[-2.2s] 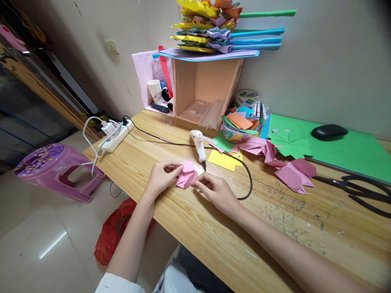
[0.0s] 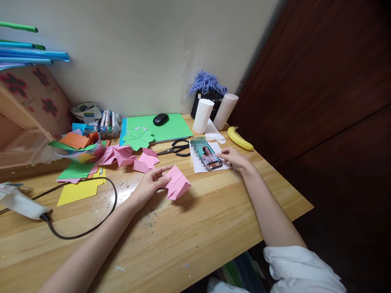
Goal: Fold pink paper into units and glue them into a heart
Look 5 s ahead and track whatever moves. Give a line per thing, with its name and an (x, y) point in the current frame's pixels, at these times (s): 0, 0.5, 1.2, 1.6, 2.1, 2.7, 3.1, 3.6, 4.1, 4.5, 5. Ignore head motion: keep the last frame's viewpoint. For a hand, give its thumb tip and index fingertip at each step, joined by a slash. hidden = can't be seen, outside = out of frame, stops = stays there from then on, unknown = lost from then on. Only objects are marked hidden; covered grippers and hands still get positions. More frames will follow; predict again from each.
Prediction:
pink folded paper unit: (177, 182) (177, 183) (174, 188) (174, 187) (176, 185) (176, 187) (176, 187) (176, 188) (176, 187) (175, 188) (177, 191)
left hand: (173, 178)/(174, 167) (173, 180)/(176, 171) (174, 180)/(177, 176) (174, 178)/(176, 175) (172, 176)/(173, 175) (174, 177)/(175, 176) (174, 178)/(175, 175) (174, 178)/(175, 175) (173, 178)/(174, 174) (173, 178)/(174, 173) (175, 180)/(176, 176)
right hand: (214, 154)/(221, 155) (213, 157)/(220, 155) (215, 145)/(216, 148) (183, 171)/(186, 176) (182, 171)/(184, 174) (204, 155)/(206, 155) (211, 158)/(221, 159) (204, 150)/(209, 153) (181, 174)/(183, 172) (180, 175)/(183, 174) (216, 157)/(228, 160)

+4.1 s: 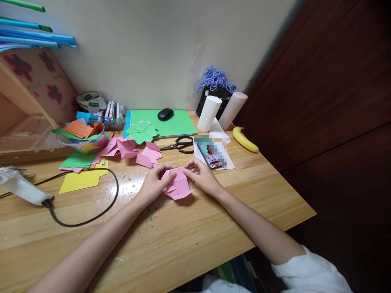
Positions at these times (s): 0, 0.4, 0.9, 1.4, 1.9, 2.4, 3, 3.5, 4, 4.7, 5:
right hand: (184, 170)/(185, 168) (183, 171)/(185, 170) (220, 156)/(232, 160) (221, 146)/(230, 154) (182, 171)/(183, 169) (183, 168)/(185, 170) stops

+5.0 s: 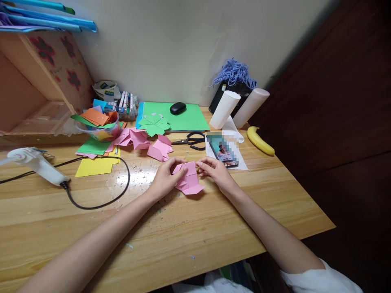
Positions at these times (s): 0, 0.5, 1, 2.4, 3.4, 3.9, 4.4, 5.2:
pink folded paper unit: (189, 178) (190, 178) (191, 174) (191, 177) (193, 178) (192, 175) (192, 176) (181, 169)
left hand: (187, 168)/(187, 164) (188, 168)/(187, 164) (189, 168)/(190, 163) (190, 172)/(188, 160) (190, 173)/(187, 160) (190, 172)/(186, 160) (190, 172)/(186, 160) (178, 168)/(171, 155)
right hand: (197, 163)/(197, 165) (196, 166)/(197, 168) (199, 162)/(202, 163) (192, 173)/(191, 169) (191, 176)/(189, 167) (198, 173)/(193, 167) (195, 176)/(197, 174) (191, 173)/(193, 171)

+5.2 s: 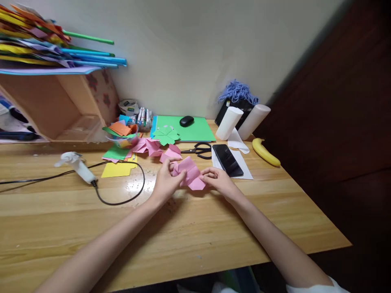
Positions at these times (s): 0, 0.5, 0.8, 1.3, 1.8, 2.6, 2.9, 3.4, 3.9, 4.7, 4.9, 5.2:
pink folded paper unit: (189, 174) (130, 213) (63, 211) (50, 219) (58, 222) (58, 222) (57, 221) (54, 220) stops
white hot glue gun: (78, 166) (78, 166) (78, 166) (86, 179) (82, 193) stops
left hand: (187, 172)/(181, 161) (131, 195)/(135, 195) (53, 200)/(64, 201) (35, 210)/(47, 209) (42, 211)/(54, 210) (43, 211)/(54, 210) (42, 211)/(52, 210) (38, 212)/(48, 209) (37, 212)/(44, 210) (41, 210)/(52, 207) (40, 211)/(50, 208) (37, 211)/(47, 209)
right hand: (199, 178)/(200, 176) (128, 187)/(126, 188) (89, 179)/(95, 171) (76, 192)/(82, 195) (73, 207)/(86, 210) (75, 207)/(89, 210) (73, 208)/(88, 210) (75, 205)/(90, 209) (75, 204)/(83, 208) (74, 205)/(85, 209) (75, 205)/(87, 208) (75, 205)/(89, 208)

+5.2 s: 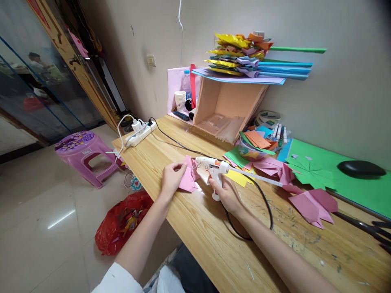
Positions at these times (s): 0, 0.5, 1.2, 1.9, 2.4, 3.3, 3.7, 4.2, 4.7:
pink folded paper unit: (189, 175) (189, 174) (188, 173) (188, 173) (187, 170) (283, 184) (273, 190) (271, 190) (266, 188)
white hot glue gun: (216, 171) (215, 171) (215, 171) (214, 171) (215, 143) (205, 146) stops
left hand: (188, 164)/(188, 166) (187, 164)/(187, 165) (186, 163)/(186, 164) (186, 163)/(185, 163) (183, 161)/(182, 162) (286, 184)/(279, 183) (277, 198)/(269, 195) (275, 191)/(268, 192) (273, 186)/(268, 185)
right hand: (210, 178)/(214, 186) (210, 178)/(214, 186) (210, 178)/(209, 184) (209, 177)/(207, 181) (209, 151)/(208, 153) (299, 187)/(293, 183) (296, 202)/(288, 184) (291, 204)/(282, 186) (282, 207)/(272, 189)

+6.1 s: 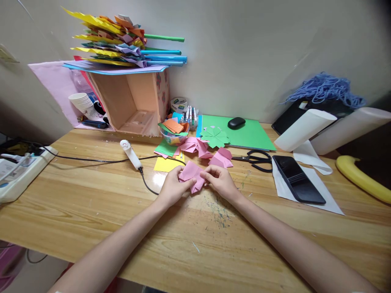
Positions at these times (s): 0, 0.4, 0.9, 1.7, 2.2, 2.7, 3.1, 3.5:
pink folded paper unit: (192, 177) (195, 180) (210, 190) stops
left hand: (196, 179)/(192, 173) (200, 182)/(196, 174) (217, 195)/(208, 186) (221, 192)/(213, 184) (219, 191)/(211, 184) (220, 190)/(212, 184) (220, 190)/(210, 181) (217, 189)/(208, 181)
right hand: (200, 173)/(204, 178) (237, 161)/(238, 157) (287, 174)/(309, 166) (306, 180)/(313, 178) (311, 176)/(312, 178) (315, 179)/(316, 178) (309, 176)/(312, 178) (316, 181)/(317, 179)

